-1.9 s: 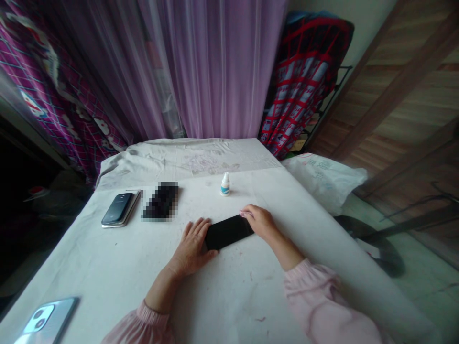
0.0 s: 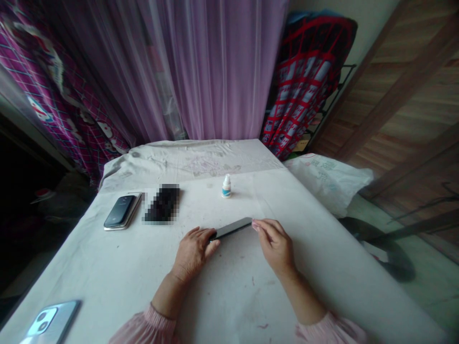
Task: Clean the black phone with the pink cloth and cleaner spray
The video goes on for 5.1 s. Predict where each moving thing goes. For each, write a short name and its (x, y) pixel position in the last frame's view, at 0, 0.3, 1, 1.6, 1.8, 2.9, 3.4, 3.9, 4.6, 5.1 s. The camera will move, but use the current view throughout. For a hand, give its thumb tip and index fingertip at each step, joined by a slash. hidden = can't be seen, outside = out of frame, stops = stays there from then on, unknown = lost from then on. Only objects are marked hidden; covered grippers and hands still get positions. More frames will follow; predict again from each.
black phone: (231, 229) (229, 225) (231, 219) stops
pink cloth: (256, 226) (249, 217) (216, 228) (231, 218) (222, 224) (216, 225) (231, 219) (232, 218) (250, 210) (255, 220)
left hand: (219, 241)/(218, 233) (214, 237)/(216, 231) (211, 234)/(214, 228) (210, 232)/(212, 227) (209, 233)/(211, 227) (208, 233)/(210, 226) (208, 234)/(211, 227) (208, 234)/(211, 228) (209, 235)/(211, 229) (209, 234)/(213, 225)
right hand: (261, 226)/(253, 222) (254, 216)/(245, 213) (224, 227)/(216, 226) (234, 219)/(228, 218) (226, 223)/(220, 222) (221, 225)/(215, 223) (234, 219)/(227, 218) (237, 219)/(229, 217) (254, 212)/(245, 208) (250, 208)/(247, 206)

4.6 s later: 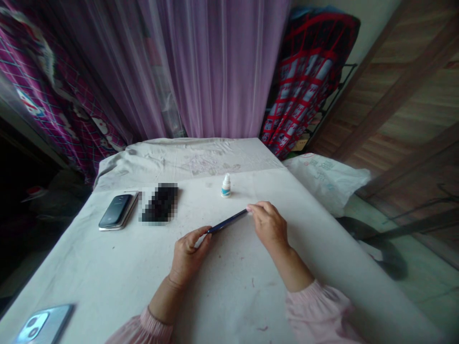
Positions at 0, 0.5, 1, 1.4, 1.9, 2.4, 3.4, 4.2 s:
black phone: (227, 223) (228, 220) (228, 220) (226, 218) (236, 216) (244, 228) (245, 228) (238, 225)
pink cloth: (250, 210) (255, 220) (254, 222) (250, 222) (262, 205) (257, 218) (252, 219) (250, 207)
left hand: (208, 236)/(210, 229) (208, 235)/(212, 226) (207, 233)/(212, 227) (206, 234)/(210, 227) (213, 231)/(218, 226) (238, 228)/(240, 222) (240, 228)/(244, 222) (224, 219)/(226, 213)
right hand: (254, 212)/(245, 208) (249, 208)/(246, 205) (246, 210)/(243, 210) (243, 210)/(240, 210) (261, 205)/(255, 205) (261, 215)/(253, 216) (260, 221)/(245, 214) (254, 206)/(244, 203)

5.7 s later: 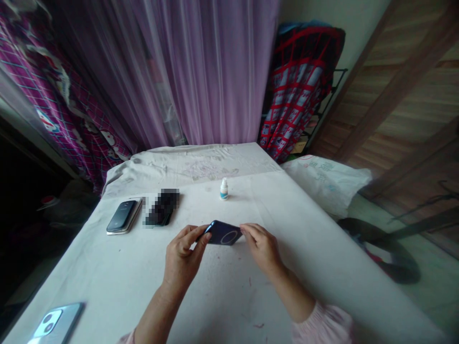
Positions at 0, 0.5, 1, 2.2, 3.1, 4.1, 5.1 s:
black phone: (222, 234) (214, 238) (221, 236) (232, 237) (231, 240) stops
pink cloth: (243, 230) (217, 229) (244, 229) (258, 228) (243, 233) (251, 235) (236, 239)
left hand: (208, 234)/(212, 228) (206, 239)/(209, 234) (204, 240)/(205, 236) (217, 243)/(212, 231) (223, 257)/(217, 236) (223, 257)/(218, 236) (223, 257)/(214, 232)
right hand: (245, 230)/(237, 227) (224, 230)/(213, 225) (246, 227)/(238, 224) (257, 226)/(253, 229) (246, 235)/(240, 234) (255, 237)/(247, 236) (239, 239)/(233, 242)

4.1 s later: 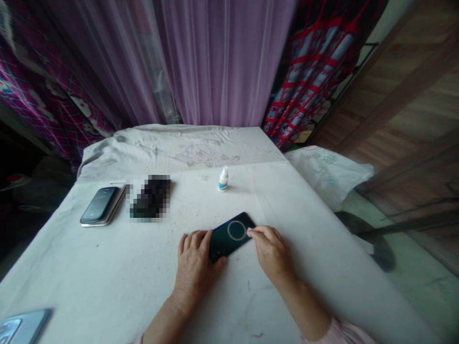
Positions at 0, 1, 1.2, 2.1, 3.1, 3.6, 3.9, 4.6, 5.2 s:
black phone: (231, 236) (228, 238) (228, 238) (230, 238) (228, 242) (227, 243) (234, 237) (231, 249) (234, 234)
pink cloth: (250, 232) (234, 236) (234, 235) (240, 220) (227, 226) (220, 230) (249, 213) (264, 229) (265, 227)
left hand: (218, 254)/(213, 231) (217, 254)/(209, 227) (217, 254)/(209, 225) (219, 255)/(214, 231) (221, 256)/(225, 241) (220, 256)/(225, 242) (221, 256)/(225, 240) (227, 276)/(227, 255) (254, 269)/(251, 242)
right hand: (255, 235)/(245, 232) (237, 236)/(230, 239) (238, 235)/(230, 238) (245, 218)/(236, 218) (231, 224)/(225, 229) (225, 227)/(219, 233) (252, 213)/(245, 216) (260, 217)/(256, 213) (263, 213)/(256, 209)

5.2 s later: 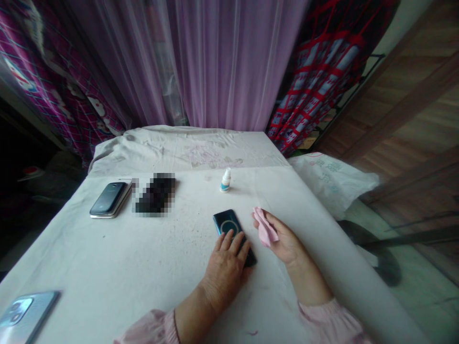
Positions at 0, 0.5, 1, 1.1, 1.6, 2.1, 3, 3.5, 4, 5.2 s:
pink cloth: (265, 228) (250, 227) (237, 217) (236, 216) (237, 219) (240, 226) (233, 219) (237, 217) (241, 225) (216, 216)
left hand: (253, 269)/(251, 243) (241, 274)/(240, 250) (244, 278)/(242, 249) (245, 277)/(243, 248) (245, 277)/(243, 249) (241, 274)/(242, 249) stops
right hand: (264, 215)/(257, 211) (243, 211)/(244, 210) (238, 216)/(228, 213) (237, 216)/(227, 213) (239, 221)/(228, 220) (243, 228)/(231, 226) (234, 222)/(224, 223) (238, 221)/(228, 221) (243, 226)/(232, 224) (218, 213)/(211, 218)

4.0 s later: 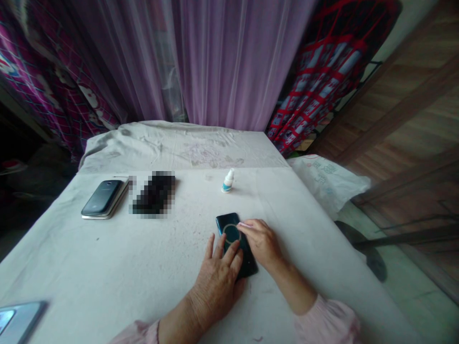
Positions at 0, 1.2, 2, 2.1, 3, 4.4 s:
black phone: (236, 244) (236, 243) (236, 243) (236, 243) (237, 246) (228, 253)
pink cloth: (243, 226) (217, 217) (218, 218) (224, 218) (219, 217) (229, 223)
left hand: (237, 278)/(243, 252) (240, 279)/(242, 252) (242, 280)/(243, 252) (243, 279)/(243, 252) (244, 276)/(244, 251) (228, 273)/(221, 241)
right hand: (245, 227)/(234, 225) (219, 214)/(211, 220) (221, 217)/(214, 222) (226, 217)/(218, 222) (219, 218)/(214, 223) (230, 223)/(225, 227)

